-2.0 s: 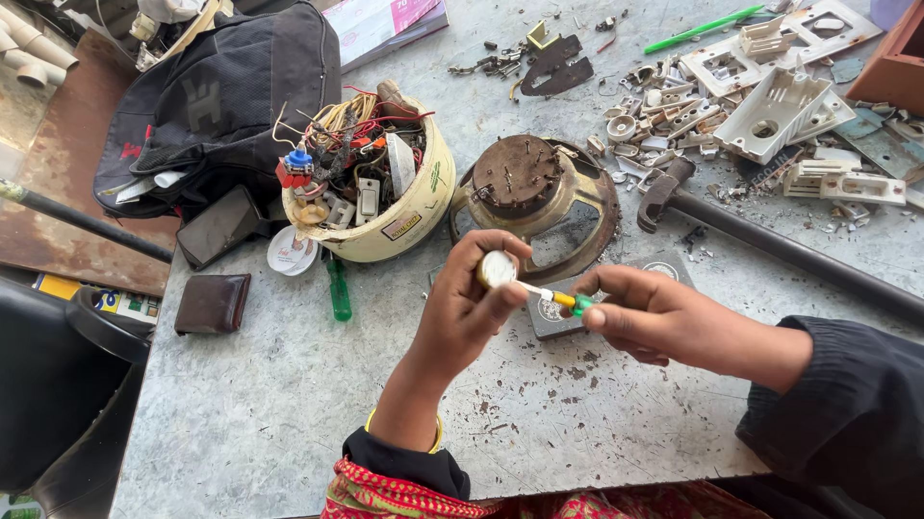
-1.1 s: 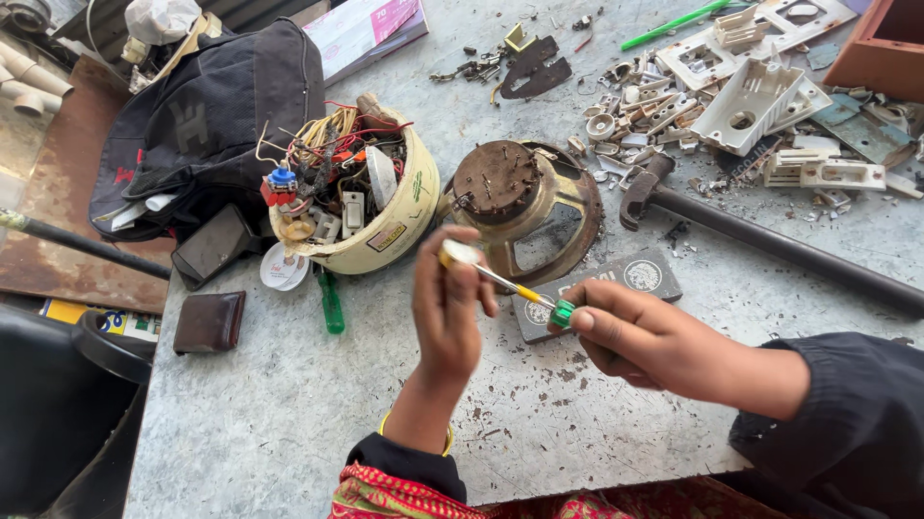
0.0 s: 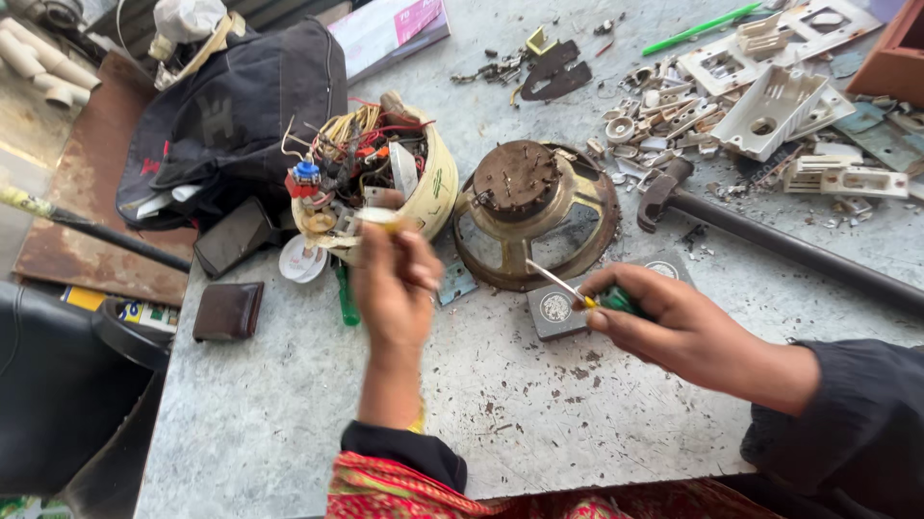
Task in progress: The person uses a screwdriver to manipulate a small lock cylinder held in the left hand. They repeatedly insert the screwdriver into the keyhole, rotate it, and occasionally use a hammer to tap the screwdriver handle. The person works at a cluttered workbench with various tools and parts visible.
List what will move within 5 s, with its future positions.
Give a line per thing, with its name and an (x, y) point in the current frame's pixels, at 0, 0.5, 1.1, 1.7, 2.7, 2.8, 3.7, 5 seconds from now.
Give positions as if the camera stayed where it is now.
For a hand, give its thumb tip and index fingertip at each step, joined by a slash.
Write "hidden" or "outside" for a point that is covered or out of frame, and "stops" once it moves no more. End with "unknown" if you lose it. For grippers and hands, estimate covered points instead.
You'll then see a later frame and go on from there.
small yellow and white cylinder: (378, 219) (471, 259) (399, 268) (408, 273) (461, 295) (460, 294) (450, 290) (499, 257)
green screwdriver with yellow sleeve: (602, 301) (593, 315) (586, 323) (593, 310) (587, 363) (586, 362) (579, 357) (597, 310)
left hand: (356, 233)/(391, 203) (449, 276)/(496, 254) (371, 279)/(423, 248) (378, 284)/(429, 253) (428, 310)/(488, 279) (427, 308)/(484, 277) (420, 309)/(472, 271) (488, 270)/(501, 242)
right hand: (596, 325)/(575, 310) (583, 340)/(565, 318) (590, 349)/(560, 311) (599, 333)/(587, 307) (593, 387)/(569, 361) (588, 387)/(569, 360) (578, 378)/(587, 351) (611, 321)/(566, 282)

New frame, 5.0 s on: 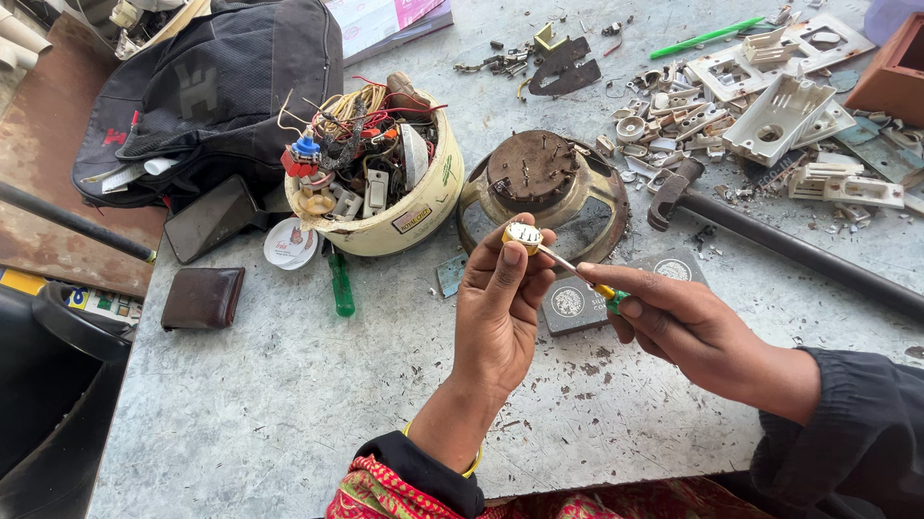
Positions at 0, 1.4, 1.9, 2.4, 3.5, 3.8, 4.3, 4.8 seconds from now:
small yellow and white cylinder: (521, 238) (517, 233) (515, 233) (518, 233) (504, 289) (502, 304) (499, 296) (502, 278)
green screwdriver with yellow sleeve: (614, 297) (618, 285) (604, 296) (551, 249) (601, 292) (597, 299) (597, 301) (572, 297)
left hand: (511, 250)/(523, 224) (528, 251)/(513, 212) (517, 251)/(516, 214) (530, 253)/(512, 215) (552, 315)/(545, 289) (553, 332)/(533, 333) (538, 308)/(518, 309) (543, 255)/(511, 283)
right hand: (627, 308)/(584, 268) (609, 311)/(583, 253) (621, 295)/(568, 266) (600, 312)/(567, 253) (610, 327)/(560, 284) (616, 331)/(557, 293) (605, 337)/(551, 296) (595, 318)/(547, 282)

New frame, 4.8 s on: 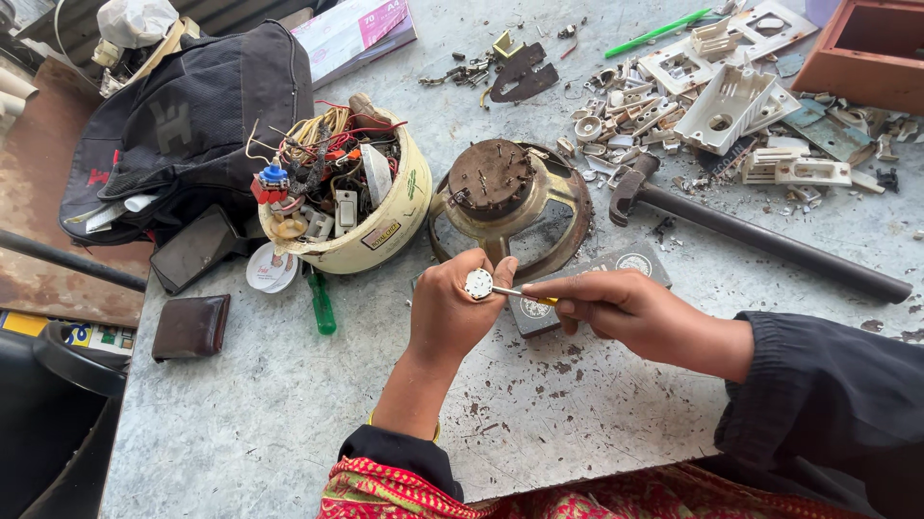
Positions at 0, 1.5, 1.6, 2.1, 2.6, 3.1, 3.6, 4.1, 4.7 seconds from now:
small yellow and white cylinder: (478, 284) (504, 305) (510, 314) (532, 341) (520, 354) (513, 307) (501, 288) (502, 278) (491, 319)
green screwdriver with yellow sleeve: (546, 298) (530, 306) (535, 313) (629, 327) (621, 338) (614, 322) (610, 306) (542, 286) (527, 320)
left hand: (515, 259)/(487, 288) (536, 317)/(535, 318) (547, 325)/(543, 329) (575, 366)/(563, 369) (572, 394)/(549, 391) (533, 343)/(537, 293) (516, 309)/(496, 281) (516, 299)/(496, 266) (542, 338)/(537, 320)
right hand: (571, 317)/(520, 285) (586, 343)/(527, 295) (594, 347)/(538, 314) (617, 365)/(571, 341) (620, 379)/(570, 351) (613, 359)/(558, 310) (599, 341)/(556, 286) (595, 327)/(548, 277) (606, 347)/(533, 306)

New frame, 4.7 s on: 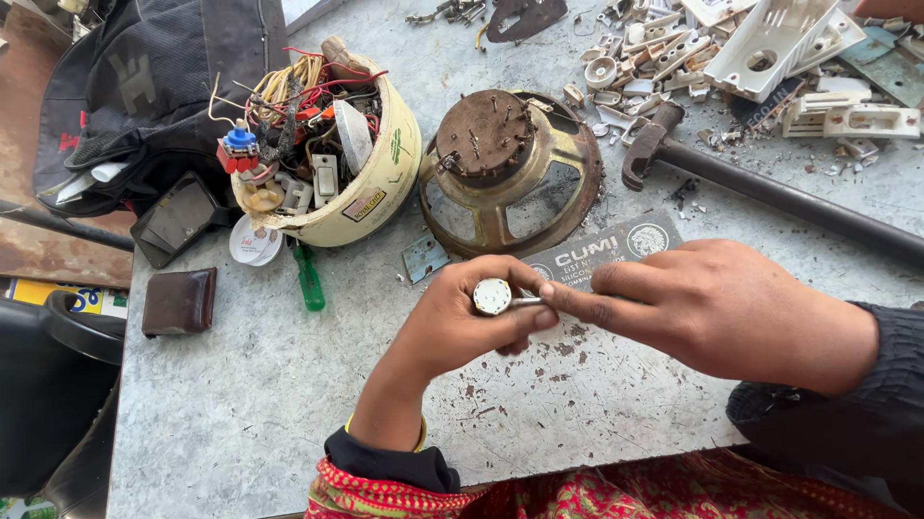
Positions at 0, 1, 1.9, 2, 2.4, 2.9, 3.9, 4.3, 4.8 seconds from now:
small yellow and white cylinder: (491, 297) (511, 275) (502, 260) (496, 259) (512, 276) (495, 275) (539, 271) (540, 277) (542, 286)
green screwdriver with yellow sleeve: (531, 301) (536, 274) (538, 264) (534, 267) (533, 277) (557, 290) (606, 318) (609, 243) (523, 217)
dark metal hammer: (771, 190) (771, 190) (771, 190) (771, 190) (771, 190) (771, 190) (771, 190) (771, 190) (797, 180)
left hand: (548, 320)/(543, 298) (549, 276)/(543, 275) (516, 265)/(508, 247) (509, 254)/(511, 254) (497, 262)/(516, 281) (527, 270)/(518, 276) (521, 223)/(551, 286) (585, 293)/(577, 227) (548, 251)/(559, 213)
right hand: (622, 330)/(538, 286) (596, 314)/(534, 260) (588, 312)/(542, 254) (584, 313)/(536, 257) (590, 322)/(538, 270) (579, 329)/(541, 278) (658, 358)/(575, 304) (618, 273)/(597, 225) (737, 187)/(766, 123)

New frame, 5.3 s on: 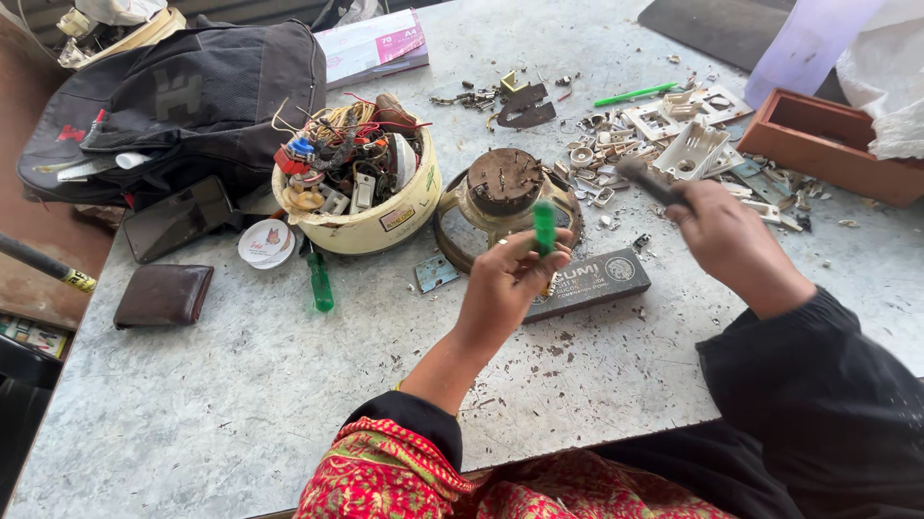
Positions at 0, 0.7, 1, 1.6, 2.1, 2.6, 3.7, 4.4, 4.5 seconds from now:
green screwdriver with yellow sleeve: (544, 234) (563, 248) (558, 245) (567, 250) (519, 244) (520, 262) (541, 252) (525, 243) (521, 243)
dark metal hammer: (699, 208) (826, 173) (721, 228) (894, 166) (726, 252) (689, 267) stops
left hand: (568, 265)/(570, 239) (578, 276)/(579, 248) (576, 276)/(574, 247) (582, 280)/(579, 249) (548, 249)/(543, 210) (558, 262)/(556, 250) (557, 267)/(548, 227) (550, 260)/(529, 235) (546, 260)/(523, 240)
right hand: (670, 210)/(674, 198) (693, 251)/(671, 208) (704, 252)/(681, 208) (693, 235)/(647, 177) (684, 238)/(665, 201) (574, 322)/(565, 271) (599, 298)/(594, 284) (581, 276)/(565, 241) (583, 265)/(570, 233)

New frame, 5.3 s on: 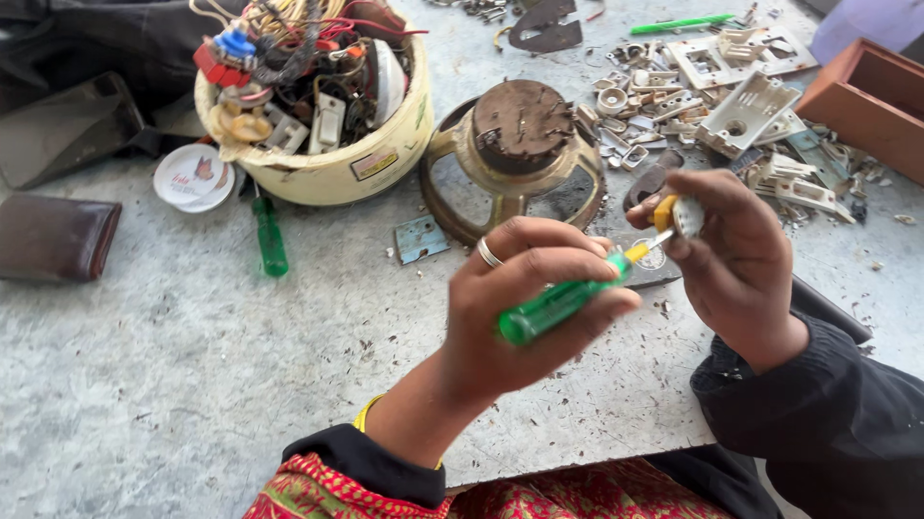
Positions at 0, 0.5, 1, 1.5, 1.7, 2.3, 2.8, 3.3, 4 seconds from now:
small yellow and white cylinder: (679, 216) (667, 190) (669, 204) (652, 202) (653, 205) (653, 208) (651, 220) (811, 99) (675, 184)
green screwdriver with yellow sleeve: (585, 288) (582, 246) (588, 265) (585, 272) (581, 269) (584, 257) (578, 264) (516, 246) (561, 260)
left hand: (634, 312)/(601, 272) (610, 263)/(591, 223) (614, 281)/(603, 253) (613, 286)/(605, 270) (605, 273)/(611, 276) (609, 260)/(622, 276) (611, 272)/(588, 253) (564, 246)/(552, 244) (563, 234)/(578, 246)
right hand: (676, 243)/(676, 188) (650, 218)/(657, 162) (645, 232)/(658, 173) (637, 227)/(637, 171) (655, 242)/(636, 179) (644, 229)/(634, 180) (631, 251)/(616, 194) (784, 119)/(791, 78) (657, 210)/(652, 169)

